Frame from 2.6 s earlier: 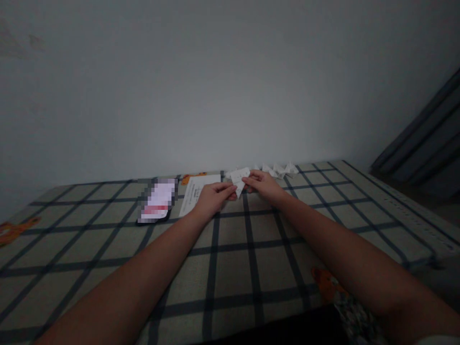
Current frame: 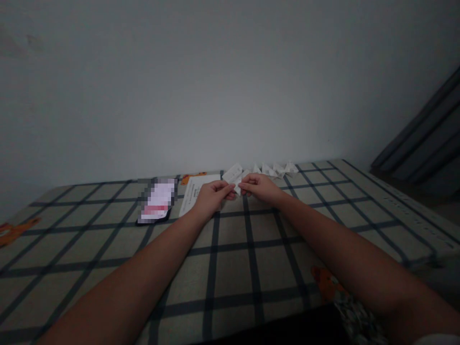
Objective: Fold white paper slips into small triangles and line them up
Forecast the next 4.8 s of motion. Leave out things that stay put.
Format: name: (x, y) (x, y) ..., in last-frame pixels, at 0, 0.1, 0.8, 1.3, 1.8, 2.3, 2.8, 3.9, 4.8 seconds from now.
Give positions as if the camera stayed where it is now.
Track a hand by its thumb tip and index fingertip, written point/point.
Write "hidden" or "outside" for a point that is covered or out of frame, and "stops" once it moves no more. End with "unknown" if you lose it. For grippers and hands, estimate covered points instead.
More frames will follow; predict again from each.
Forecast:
right hand: (239, 186)/(241, 189) (239, 186)/(242, 189) (238, 191)/(239, 197) (238, 193)/(242, 199) (238, 190)/(241, 193) (240, 185)/(243, 188) (242, 181)/(246, 184) (241, 182)/(243, 184) (243, 182)/(242, 180)

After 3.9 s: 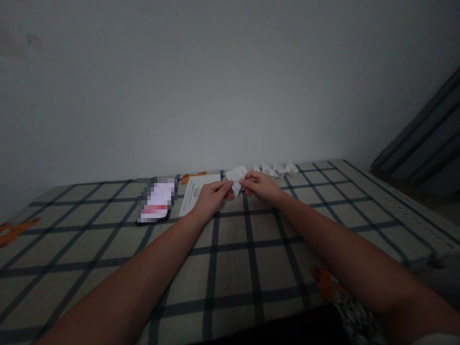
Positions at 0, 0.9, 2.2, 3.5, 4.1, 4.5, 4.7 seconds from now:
folded white paper slip: (236, 178) (239, 177) (234, 181) (235, 184) (235, 189) stops
left hand: (233, 183)/(235, 188) (234, 184)/(233, 186) (232, 186)/(231, 189) (235, 188)/(234, 192) (239, 193)/(233, 204) (235, 188)/(235, 193) (238, 191)/(237, 197)
right hand: (241, 182)/(243, 184) (243, 182)/(242, 179) (241, 187)/(240, 188) (243, 185)/(235, 175) (242, 188)/(243, 187) (241, 188)/(237, 187) (241, 187)/(237, 185)

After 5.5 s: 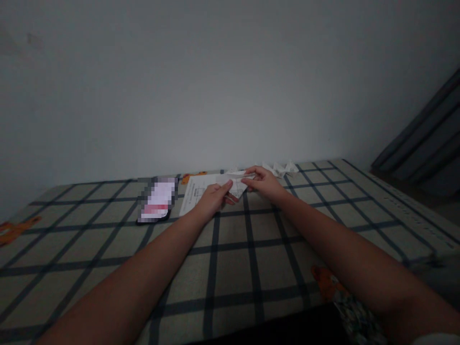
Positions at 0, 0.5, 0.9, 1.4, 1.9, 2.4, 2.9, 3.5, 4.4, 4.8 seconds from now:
left hand: (231, 183)/(237, 195) (229, 180)/(229, 173) (229, 182)/(225, 170) (227, 181)/(231, 177) (223, 181)/(225, 173) (233, 182)/(234, 180) (232, 184)/(233, 179) (234, 185)/(234, 181) (236, 189)/(236, 187) (234, 187)/(233, 184)
right hand: (243, 181)/(244, 176) (245, 179)/(242, 175) (250, 177)/(244, 176) (251, 177)/(246, 175) (250, 176)/(246, 176) (249, 180)/(242, 181) (242, 182)/(241, 168) (243, 181)/(242, 180) (241, 187)/(241, 189) (244, 184)/(241, 187)

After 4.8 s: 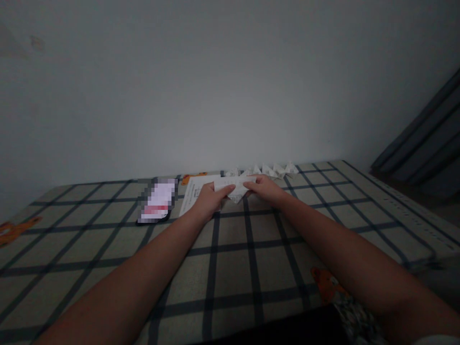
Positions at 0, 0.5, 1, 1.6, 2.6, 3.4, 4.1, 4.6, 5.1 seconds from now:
folded white paper slip: (236, 186) (232, 183) (233, 182) (234, 186) (240, 180) (237, 175) (233, 175) (235, 180) (236, 190)
left hand: (234, 187)/(233, 185) (230, 184)/(228, 180) (230, 184)/(229, 180) (232, 186)/(232, 184) (227, 181)/(230, 188) (225, 178)/(227, 179) (226, 181)/(227, 181) (224, 186)/(228, 180) (236, 189)/(231, 175)
right hand: (244, 185)/(241, 188) (245, 183)/(243, 189) (243, 182)/(237, 179) (242, 187)/(240, 189) (248, 178)/(247, 179) (248, 175)/(250, 183) (248, 175)/(249, 178) (251, 179)/(248, 177) (249, 186)/(246, 186)

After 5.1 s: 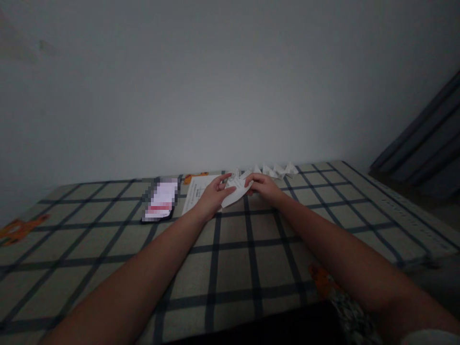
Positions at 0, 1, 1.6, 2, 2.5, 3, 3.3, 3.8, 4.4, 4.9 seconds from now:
left hand: (236, 189)/(232, 175) (235, 190)/(235, 179) (230, 198)/(233, 198) (232, 199)/(228, 179) (234, 196)/(236, 192) (235, 196)/(234, 193) (233, 196)/(233, 193) (235, 199)/(235, 196) stops
right hand: (249, 186)/(246, 186) (250, 192)/(244, 191) (248, 193)/(244, 192) (247, 195)/(243, 188) (245, 194)/(242, 186) (243, 187)/(247, 196) (242, 187)/(246, 195) (240, 196)/(245, 200) (239, 199)/(244, 201) (239, 200)/(243, 202)

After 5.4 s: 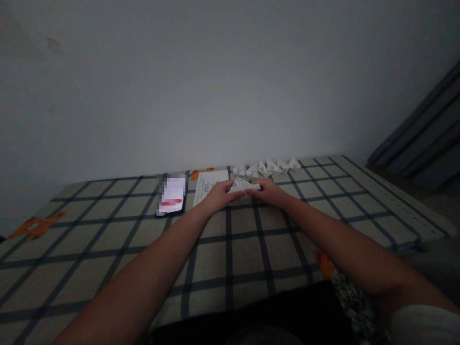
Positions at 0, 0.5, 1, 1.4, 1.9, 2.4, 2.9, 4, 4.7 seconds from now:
folded white paper slip: (243, 185) (244, 184) (245, 181) (245, 181) (247, 179) (247, 181) (242, 196) (245, 195) (243, 192)
left hand: (243, 193)/(244, 189) (244, 194)/(244, 188) (243, 193)/(245, 188) (242, 195)/(245, 187) (242, 193)/(244, 187) (242, 195)/(245, 190) (243, 196)/(241, 200) (244, 194)/(245, 199) (242, 190)/(241, 196)
right hand: (247, 193)/(253, 195) (247, 192)/(254, 195) (251, 184)/(257, 189) (251, 182)/(257, 188) (253, 179)/(259, 186) (252, 181)/(258, 188) (247, 192)/(256, 196) (247, 193)/(254, 199) (246, 195)/(254, 202)

